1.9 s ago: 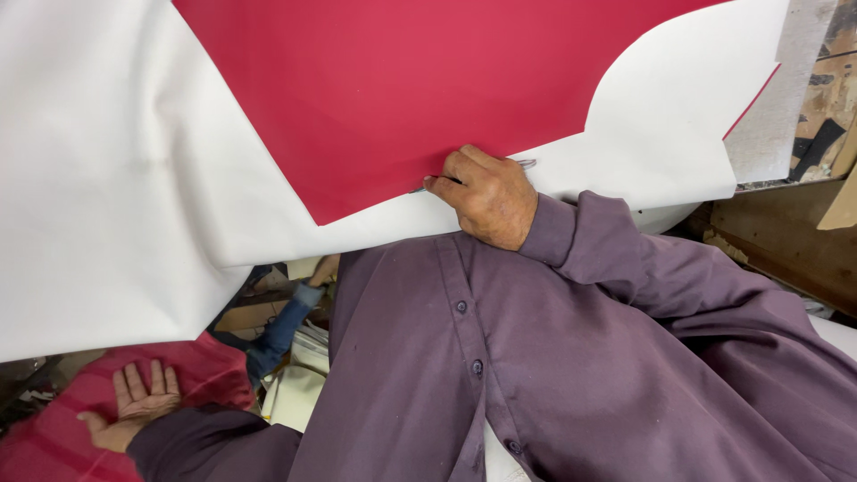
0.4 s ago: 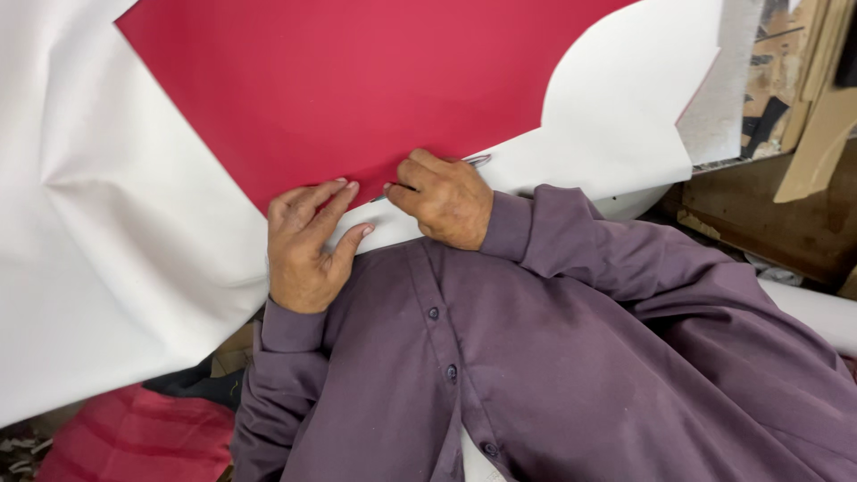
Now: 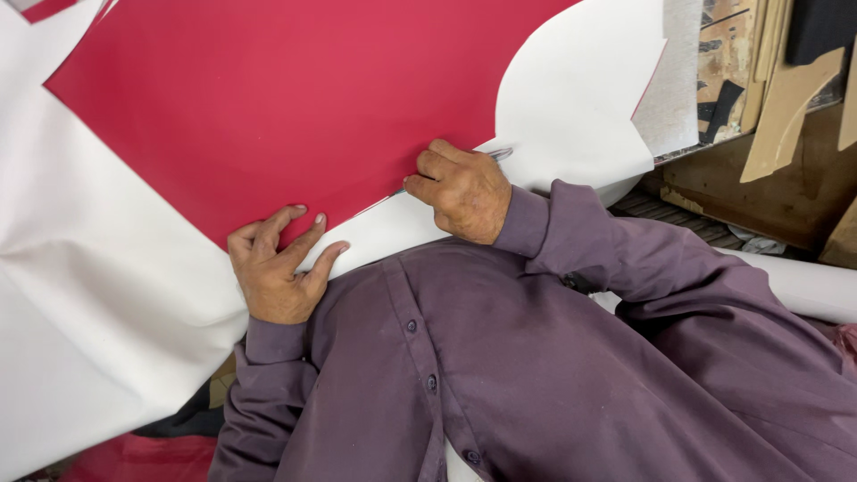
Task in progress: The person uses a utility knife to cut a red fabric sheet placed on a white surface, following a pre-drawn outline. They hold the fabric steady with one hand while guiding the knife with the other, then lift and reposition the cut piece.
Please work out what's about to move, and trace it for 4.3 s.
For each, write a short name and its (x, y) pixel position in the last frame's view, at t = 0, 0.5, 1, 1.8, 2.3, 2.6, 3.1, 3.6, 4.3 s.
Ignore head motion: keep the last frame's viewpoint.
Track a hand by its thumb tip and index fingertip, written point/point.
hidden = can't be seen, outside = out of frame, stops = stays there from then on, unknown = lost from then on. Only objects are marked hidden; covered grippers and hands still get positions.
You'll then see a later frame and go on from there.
teal utility knife: (455, 171) (538, 123) (509, 114) (471, 138) (472, 147) (478, 180) (483, 181) (542, 35) (518, 23)
left hand: (348, 247)/(322, 220) (334, 257)/(307, 230) (350, 203)/(335, 175) (443, 149)/(493, 45) (442, 156)/(493, 46) (442, 154)/(493, 44) (454, 141)/(494, 33) (493, 118)/(481, 6) (488, 131)/(469, 34)
right hand: (439, 186)/(408, 179) (517, 135)/(490, 138) (513, 133)/(511, 111) (468, 121)/(484, 96) (465, 150)/(474, 115) (469, 176)/(475, 138) (479, 181)/(474, 146) (521, 56)/(500, 58) (493, 58)/(474, 63)

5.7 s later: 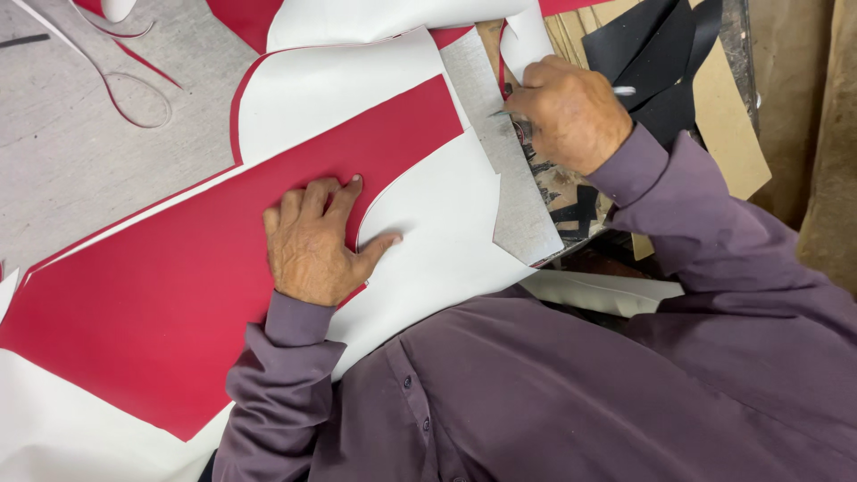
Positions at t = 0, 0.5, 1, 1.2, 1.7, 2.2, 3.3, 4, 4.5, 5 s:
teal utility knife: (562, 102) (461, 103) (473, 150) (492, 165) (472, 82) (490, 99) (473, 123) (455, 107) (114, 223) (96, 218)
left hand: (394, 236)/(360, 180) (438, 129)/(435, 95) (435, 129)/(433, 81) (434, 129)/(429, 65) (404, 136)/(413, 130) (404, 133)/(413, 124) (431, 117)/(416, 83) (212, 239)/(161, 225) (148, 249)/(60, 259) (149, 240)/(36, 256)
right hand: (536, 110)/(512, 102) (457, 107)/(456, 72) (469, 149)/(465, 121) (493, 170)/(484, 145) (466, 95)/(477, 35) (445, 124)/(473, 66) (456, 118)/(459, 101) (432, 123)/(432, 90) (100, 226)/(61, 229) (70, 242)/(48, 239)

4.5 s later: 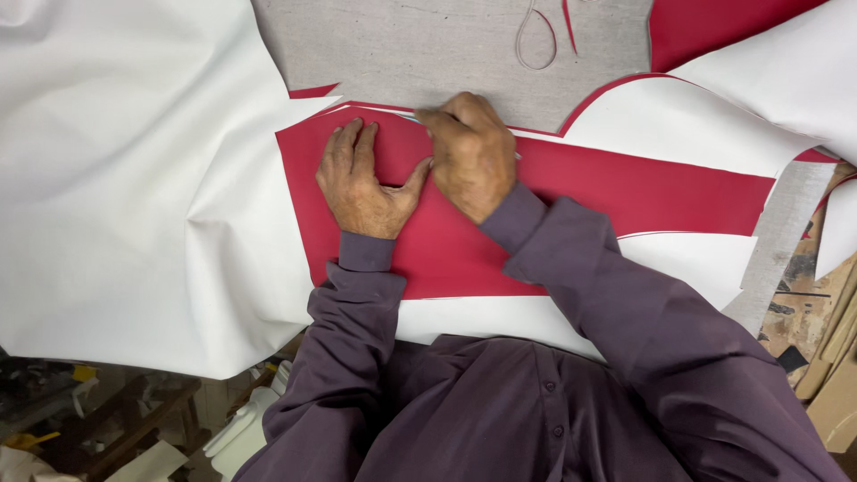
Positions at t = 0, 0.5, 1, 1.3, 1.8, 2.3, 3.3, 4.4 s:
teal utility knife: (455, 134) (411, 114) (507, 138) (575, 152) (578, 154) (569, 159) (587, 155) (646, 164)
curved white offcut with red edge: (683, 127) (683, 127) (683, 127) (683, 127) (683, 127) (683, 127) (683, 127) (708, 129)
thin red and white trimmed strip: hidden hidden (427, 111) (427, 111) (488, 124) (491, 120) (477, 117) (447, 118)
left hand: (424, 160)/(369, 125) (432, 155)/(356, 111) (437, 159)/(359, 114) (436, 161)/(360, 115) (470, 138)/(471, 109) (484, 121)/(490, 113) (461, 104)/(476, 101) (585, 131)/(595, 98)
right hand: (442, 129)/(423, 113) (380, 117)/(371, 105) (491, 143)/(471, 122) (557, 155)/(531, 136) (582, 159)/(571, 142) (577, 161)/(564, 147) (583, 169)/(561, 143) (624, 161)/(610, 150)

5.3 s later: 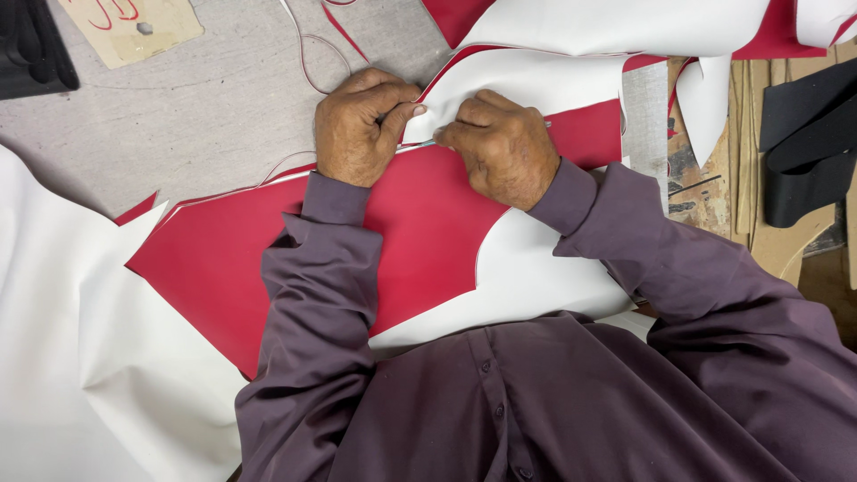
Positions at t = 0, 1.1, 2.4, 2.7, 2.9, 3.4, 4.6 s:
teal utility knife: (482, 134) (627, 107) (557, 209) (555, 202) (555, 201) (333, 117) (351, 168)
curved white offcut with red edge: (522, 78) (501, 89) (89, 50) (94, 102) (124, 121) stops
thin red and white trimmed strip: (284, 165) (284, 165) (227, 145) (294, 148) (294, 148) (284, 141) (236, 167)
left hand: (424, 106)/(418, 92) (414, 96)/(409, 90) (19, 44)/(4, 23) outside (293, 211)/(262, 188) (353, 229)/(318, 192) (349, 229)/(284, 194)
right hand: (461, 139)/(440, 137) (609, 113)/(581, 103) (537, 191)/(556, 160) (530, 185)/(552, 159) (528, 187)/(553, 162) (326, 140)/(327, 116) (340, 176)/(308, 169)

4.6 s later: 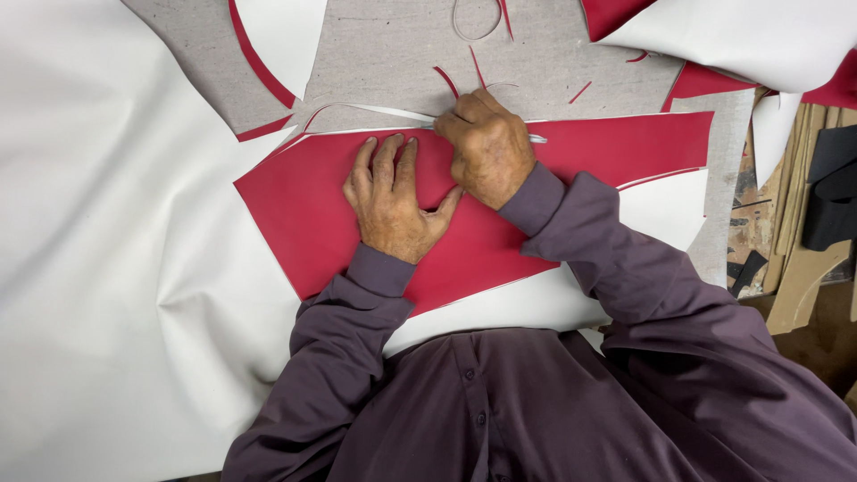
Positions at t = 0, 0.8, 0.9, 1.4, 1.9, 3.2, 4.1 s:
teal utility knife: (482, 131) (596, 171) (610, 176) (378, 124) (387, 147) (305, 150) (275, 136)
red fabric pattern panel: (455, 221) (455, 221) (455, 221) (453, 212) (450, 219) (382, 249) (218, 343)
large white-backed fabric sheet: (120, 254) (120, 254) (120, 254) (41, 318) (28, 320) (6, 343) (2, 356)
newly cut red fabric panel with white backing: hidden hidden hidden (442, 284) (420, 269) (333, 282) (220, 345)
left hand: (458, 191)/(413, 144) (455, 186)/(383, 126) (425, 178)/(370, 129) (266, 214)/(195, 154) (220, 181)/(197, 156) (208, 171)/(200, 155) (205, 170)/(201, 154)

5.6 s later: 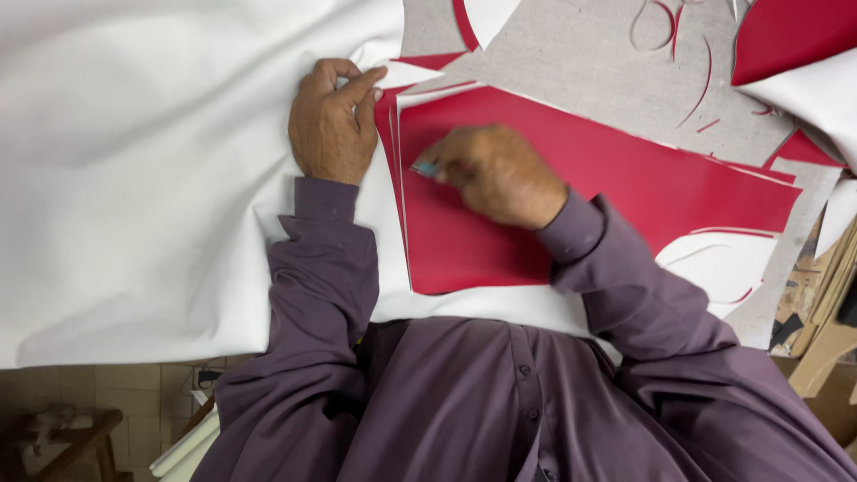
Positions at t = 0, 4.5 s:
teal utility knife: (428, 170) (650, 255)
red fabric pattern panel: (549, 181) (636, 216)
large white-backed fabric sheet: (161, 181) (271, 207)
newly cut red fabric panel with white backing: (549, 183) (610, 290)
left hand: (375, 92)/(382, 75) (458, 133)/(453, 82)
right hand: (451, 162)/(443, 156) (639, 252)/(653, 243)

